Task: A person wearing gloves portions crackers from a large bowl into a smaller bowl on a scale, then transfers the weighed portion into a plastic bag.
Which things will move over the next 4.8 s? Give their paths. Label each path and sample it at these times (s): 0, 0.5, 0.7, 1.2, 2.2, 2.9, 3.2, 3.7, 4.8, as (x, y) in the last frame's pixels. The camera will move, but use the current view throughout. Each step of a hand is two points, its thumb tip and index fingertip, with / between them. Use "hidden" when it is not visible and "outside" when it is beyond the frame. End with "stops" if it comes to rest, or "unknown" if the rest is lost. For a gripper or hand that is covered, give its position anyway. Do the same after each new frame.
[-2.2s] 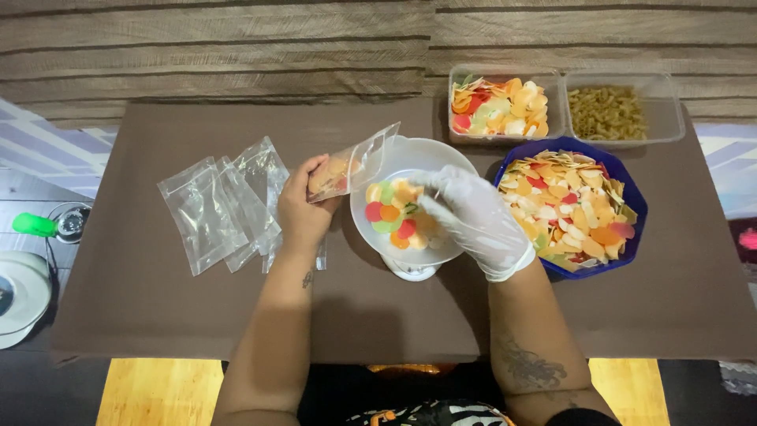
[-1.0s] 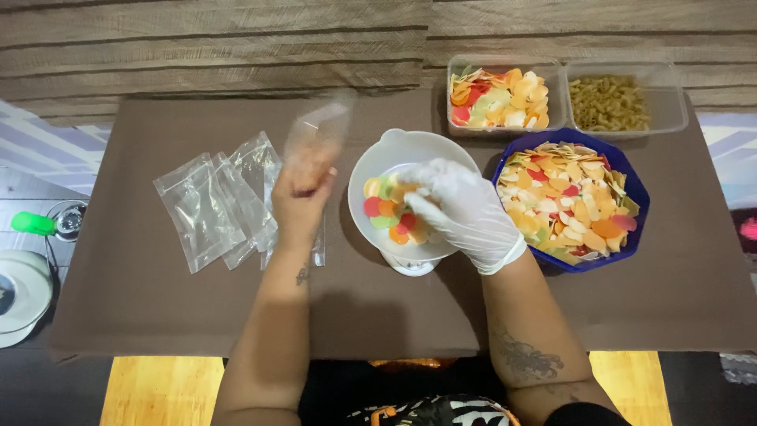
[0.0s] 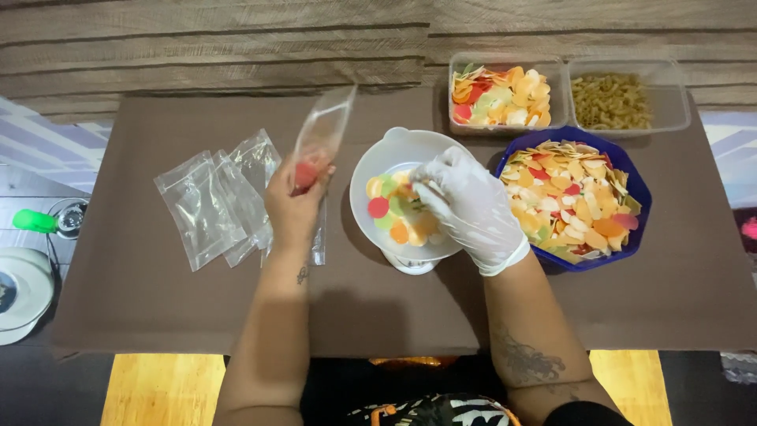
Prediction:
clear zip bag holding crackers: (321, 140) (354, 179) (354, 183) (255, 128) (348, 159) (275, 125) (268, 123) (275, 124) (358, 178)
left hand: (343, 171)/(319, 154) (334, 193)/(327, 147) (347, 181)/(332, 149) (292, 158)/(293, 157) (341, 177)/(322, 152) (321, 168)/(305, 160) (314, 159)/(307, 167) (323, 172)/(300, 167) (351, 179)/(333, 155)
right hand: (418, 192)/(417, 183) (422, 177)/(415, 155) (421, 178)/(414, 150) (410, 210)/(393, 191) (420, 169)/(416, 161) (411, 184)/(409, 165) (412, 216)/(397, 193) (410, 222)/(409, 201) (431, 163)/(429, 143)

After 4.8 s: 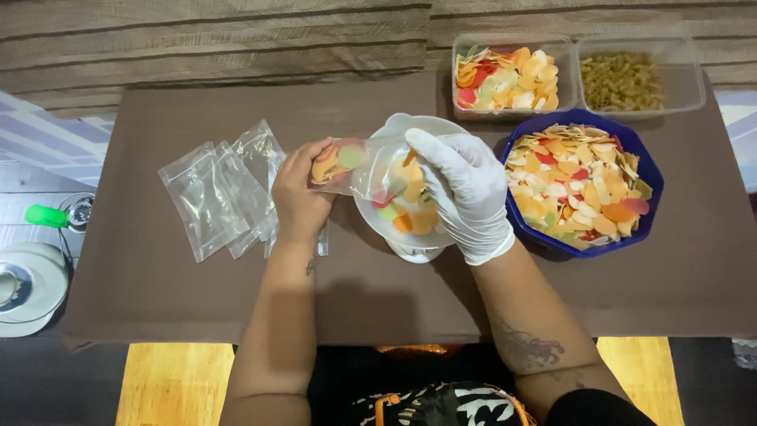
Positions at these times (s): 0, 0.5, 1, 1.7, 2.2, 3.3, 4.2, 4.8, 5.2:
clear zip bag holding crackers: (358, 167) (322, 125) (266, 114) (349, 164) (276, 119) (348, 142) (290, 119) (132, 98) (269, 76)
left hand: (352, 168)/(332, 143) (337, 165)/(313, 160) (321, 154)/(292, 149) (345, 168)/(327, 141) (329, 168)/(291, 164) (341, 169)/(322, 142) (328, 159)/(295, 149) (225, 124)/(219, 116) (332, 115)/(311, 109)
right hand: (433, 149)/(430, 128) (407, 174)/(402, 155) (409, 206)/(410, 185) (424, 153)/(414, 134) (401, 171)/(396, 148) (401, 191)/(406, 188) (460, 148)/(466, 128) (691, 176)/(694, 185) (429, 169)/(421, 157)

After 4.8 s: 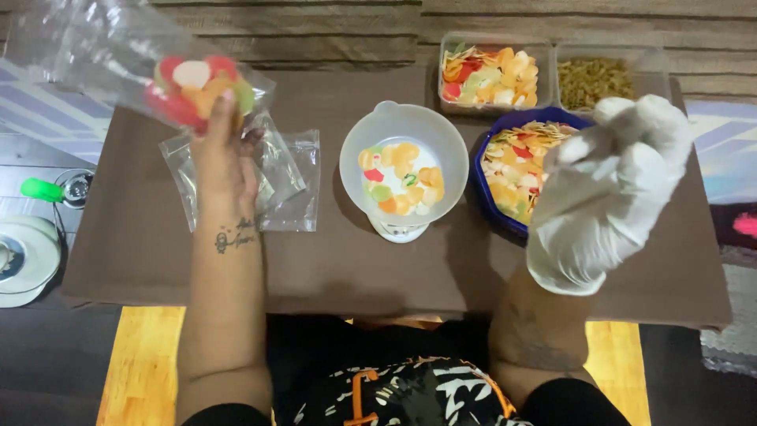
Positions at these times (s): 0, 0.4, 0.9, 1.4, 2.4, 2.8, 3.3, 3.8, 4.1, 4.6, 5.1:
clear zip bag holding crackers: (142, 65) (271, 55) (323, 79) (350, 115) (357, 112) (353, 113) (353, 119) (357, 120) (360, 126) (361, 136) (360, 136)
left hand: (228, 95)/(222, 89) (329, 96)/(309, 90) (351, 126)/(315, 126) (355, 142)/(337, 117) (346, 138)/(335, 114) (343, 140)/(330, 113) (341, 146)/(332, 116) (341, 144)/(336, 115) (342, 145)/(336, 114) (350, 143)/(338, 118) (349, 143)/(337, 119)
right hand: (624, 149)/(622, 155) (414, 146)/(407, 136) (407, 149)/(389, 136) (399, 172)/(393, 148) (424, 101)/(416, 70) (406, 178)/(417, 160) (401, 173)/(405, 161) (402, 173)/(404, 162) (413, 128)/(410, 106) (399, 108)/(396, 101) (400, 111)/(388, 98)

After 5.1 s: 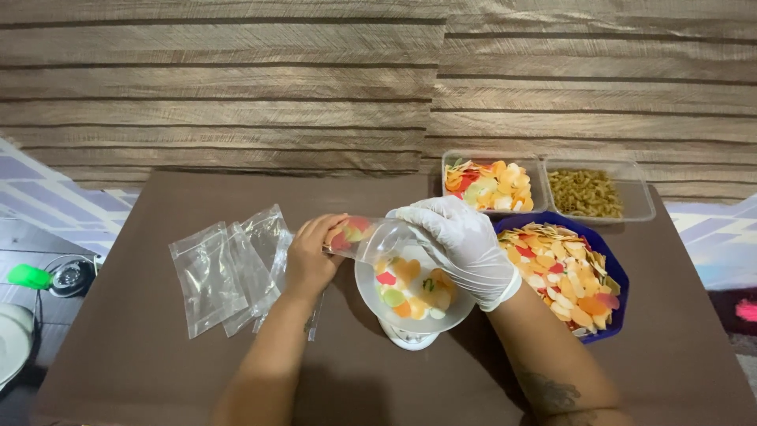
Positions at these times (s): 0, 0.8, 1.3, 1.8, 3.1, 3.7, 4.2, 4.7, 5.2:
clear zip bag holding crackers: (367, 238) (364, 236) (346, 210) (359, 230) (305, 194) (338, 207) (363, 228) (359, 222) (356, 218)
left hand: (356, 244)/(345, 222) (353, 243)/(344, 222) (340, 236)/(328, 214) (349, 236)/(337, 218) (337, 237)/(314, 230) (347, 237)/(329, 226) (349, 241)/(341, 220) (346, 241)/(335, 219) (342, 242)/(333, 220)
right hand: (410, 223)/(399, 211) (417, 227)/(410, 212) (397, 283)/(386, 268) (419, 234)/(415, 223) (394, 304)/(384, 283) (401, 285)/(399, 271) (425, 223)/(424, 206) (419, 247)/(427, 222) (420, 294)/(420, 266)

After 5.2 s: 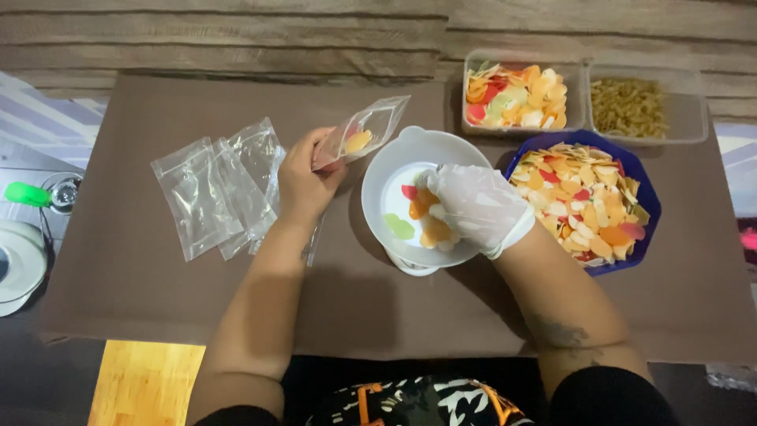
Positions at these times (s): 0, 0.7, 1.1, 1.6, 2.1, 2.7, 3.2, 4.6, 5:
clear zip bag holding crackers: (360, 134) (367, 148) (366, 160) (361, 140) (369, 151) (311, 107) (351, 128) (364, 156) (365, 157)
left hand: (344, 162)/(333, 136) (351, 162)/(339, 137) (358, 161)/(342, 137) (350, 158)/(333, 133) (357, 159)/(340, 135) (340, 155)/(315, 140) (350, 158)/(328, 134) stops
right hand: (429, 220)/(431, 190) (432, 154)/(425, 140) (434, 151)/(426, 135) (431, 172)/(428, 151) (425, 155)/(420, 137) (428, 221)/(423, 191) (428, 207)/(434, 200) (422, 208)/(419, 194) (417, 216)/(408, 197)

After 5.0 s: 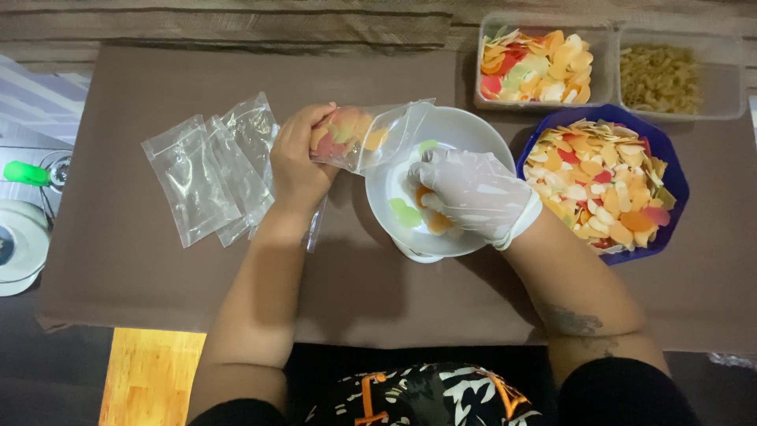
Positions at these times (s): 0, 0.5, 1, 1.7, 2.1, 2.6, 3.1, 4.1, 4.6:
clear zip bag holding crackers: (368, 137) (369, 139) (369, 146) (291, 83) (302, 86) (363, 137) stops
left hand: (354, 138)/(333, 114) (357, 140)/(336, 113) (360, 143)/(341, 116) (335, 132)/(315, 115) (336, 135)/(316, 129) (349, 137)/(332, 111) (351, 137)/(329, 113) (356, 138)/(328, 113) (357, 141)/(329, 114)
right hand: (423, 201)/(414, 180) (447, 168)/(456, 160) (456, 121)/(428, 127) (429, 190)/(423, 167) (423, 162)/(417, 138) (423, 136)/(417, 113) (440, 163)/(456, 138) (439, 180)/(433, 161) (429, 181)/(433, 168)

